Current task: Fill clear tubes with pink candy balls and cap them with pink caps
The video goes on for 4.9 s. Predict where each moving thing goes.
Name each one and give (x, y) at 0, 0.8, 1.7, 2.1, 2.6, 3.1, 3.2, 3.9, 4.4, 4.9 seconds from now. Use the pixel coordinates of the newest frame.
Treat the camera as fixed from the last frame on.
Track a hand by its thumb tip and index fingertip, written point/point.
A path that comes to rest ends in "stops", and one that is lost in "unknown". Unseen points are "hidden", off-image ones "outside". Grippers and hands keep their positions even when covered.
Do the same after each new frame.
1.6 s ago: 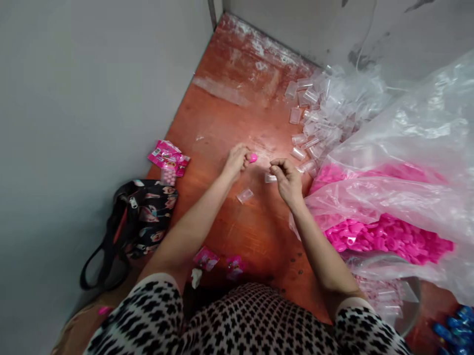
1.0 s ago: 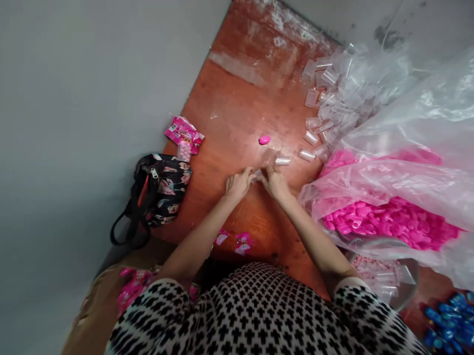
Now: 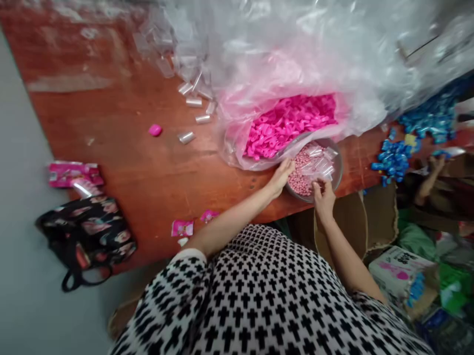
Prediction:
pink cap: (155, 130) (155, 130) (143, 144) (197, 158) (297, 175) (308, 182) (308, 182) (308, 182) (304, 181) (338, 171)
clear plastic tube: (186, 137) (186, 137) (183, 140) (223, 184) (285, 169) (282, 175) (286, 171) (305, 166) (300, 179) (314, 172)
left hand: (291, 164)/(293, 160) (171, 155)/(166, 148) (146, 144)/(143, 145) (197, 156)/(197, 160) (292, 174)/(294, 171) (291, 178)/(288, 171) (295, 176)/(293, 169) (315, 169)/(307, 163) (311, 182)/(300, 172) (319, 180)/(313, 173)

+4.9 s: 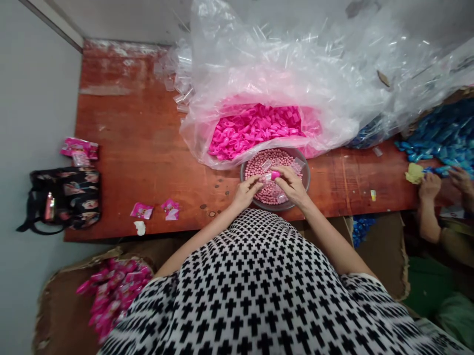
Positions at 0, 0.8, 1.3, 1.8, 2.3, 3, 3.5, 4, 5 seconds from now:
pink cap: (276, 175) (266, 186) (233, 173) (208, 169) (189, 166) stops
clear plastic tube: (265, 178) (261, 187) (230, 182) (204, 176) (184, 172) stops
clear plastic tube: hidden hidden hidden hidden (260, 178) (260, 172) (250, 169) (246, 160) (260, 159)
pink cap: hidden hidden hidden hidden hidden hidden hidden (282, 124) (269, 161)
left hand: (262, 184)/(263, 178) (264, 188)/(267, 185) (233, 179)/(232, 175) unknown
right hand: (275, 179)/(269, 169) (266, 189)/(260, 183) (273, 174)/(269, 170) (268, 163)/(264, 161) (268, 162)/(268, 164) (262, 176)/(261, 167) (282, 136)/(279, 135) (279, 121)/(281, 120) (271, 165)/(268, 155)

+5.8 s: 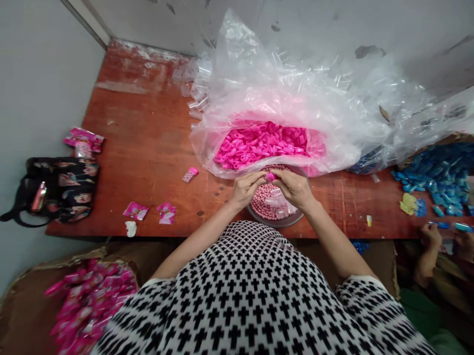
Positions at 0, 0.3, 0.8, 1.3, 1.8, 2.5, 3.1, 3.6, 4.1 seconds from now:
clear plastic tube: (264, 178) (265, 182) (256, 176) (261, 185) (251, 197) (204, 182) (253, 183) stops
pink cap: (270, 177) (271, 181) (266, 171) (267, 184) (256, 194) (209, 175) (257, 177) (260, 183) (259, 179)
left hand: (266, 180)/(270, 174) (266, 184)/(270, 178) (259, 173)/(261, 165) (263, 185)/(266, 180) (252, 194)/(255, 190) (204, 174)/(207, 173) (248, 177)/(251, 172) (252, 181)/(256, 176) (250, 178)/(255, 173)
right hand: (274, 182)/(269, 172) (271, 185)/(269, 180) (276, 176)/(271, 164) (269, 180)/(262, 183) (255, 187)/(251, 191) (283, 173)/(283, 174) (261, 172)/(251, 166) (259, 177)/(256, 180) (261, 172)/(251, 170)

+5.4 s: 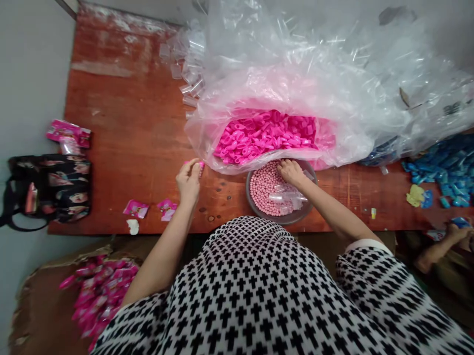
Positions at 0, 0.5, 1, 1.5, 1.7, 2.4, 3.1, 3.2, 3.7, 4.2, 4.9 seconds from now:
clear plastic tube: hidden hidden hidden (276, 179) (277, 178) (264, 174) (256, 176) (251, 178) (239, 175) (251, 179) (242, 175)
pink cap: hidden hidden hidden hidden hidden hidden hidden hidden (245, 145) (256, 175) (251, 169)
right hand: (282, 170)/(280, 171) (265, 182)/(263, 181) (275, 184)/(274, 178) (279, 188)/(281, 176) (281, 187)/(279, 173) (275, 180)/(272, 180) (261, 159)/(258, 158) (251, 155)/(247, 155) (242, 151)/(240, 146) (256, 180)/(255, 175) (272, 178)/(266, 167)

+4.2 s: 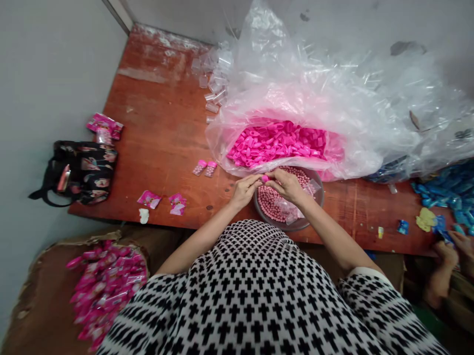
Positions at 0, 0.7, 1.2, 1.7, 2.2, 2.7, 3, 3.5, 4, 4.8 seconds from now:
clear plastic tube: (260, 181) (253, 177) (265, 193) (246, 186) (218, 165) stops
pink cap: (265, 178) (261, 172) (271, 191) (250, 180) (219, 158) stops
clear plastic tube: hidden hidden hidden hidden (288, 191) (285, 195) (275, 189) (274, 188) (283, 191) (270, 178)
left hand: (261, 182)/(265, 177) (257, 176)/(259, 169) (268, 193)/(272, 188) (245, 182)/(247, 176) (232, 171)/(232, 165) (283, 197)/(285, 195) (276, 192)/(277, 188) (271, 192)/(273, 184) (280, 193)/(281, 187) (272, 183)/(273, 179)
right hand: (266, 182)/(264, 178) (282, 180)/(276, 170) (272, 188)/(268, 189) (253, 175)/(247, 178) (288, 194)/(287, 194) (285, 200)/(282, 193) (290, 186)/(288, 185) (274, 193)/(273, 187) (283, 197)/(280, 190) (313, 143)/(316, 143)

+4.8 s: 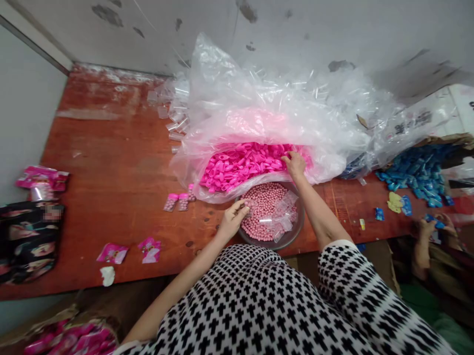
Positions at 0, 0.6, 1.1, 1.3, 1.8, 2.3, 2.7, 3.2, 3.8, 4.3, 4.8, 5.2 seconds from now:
clear plastic tube: (245, 205) (257, 190) (260, 202) (259, 204) (259, 207) (255, 211) (253, 209) (182, 207) (181, 196) stops
pink cap: (286, 156) (280, 177) (277, 188) (263, 200) (264, 202) (258, 206) (254, 201) (187, 199) (181, 190) stops
clear plastic tube: hidden hidden hidden hidden hidden hidden hidden hidden (280, 206) (277, 211) (250, 208) (247, 205)
left hand: (249, 208)/(251, 201) (258, 192)/(260, 184) (263, 207)/(265, 198) (262, 210)/(264, 201) (261, 213)/(265, 207) (255, 213)/(256, 205) (255, 209)/(257, 205) (185, 208)/(184, 199) (248, 214)/(250, 207) (272, 219)/(274, 213) (255, 212)/(255, 206) (248, 210)/(248, 201)
right hand: (284, 156)/(287, 155) (281, 183)/(278, 176) (276, 204)/(270, 193) (268, 211)/(262, 201) (265, 215)/(258, 200) (258, 222)/(257, 200) (250, 217)/(254, 195) (260, 205)/(260, 190) (281, 208)/(278, 207) (280, 212)/(278, 206) (271, 198)/(269, 197) (257, 208)/(257, 204)

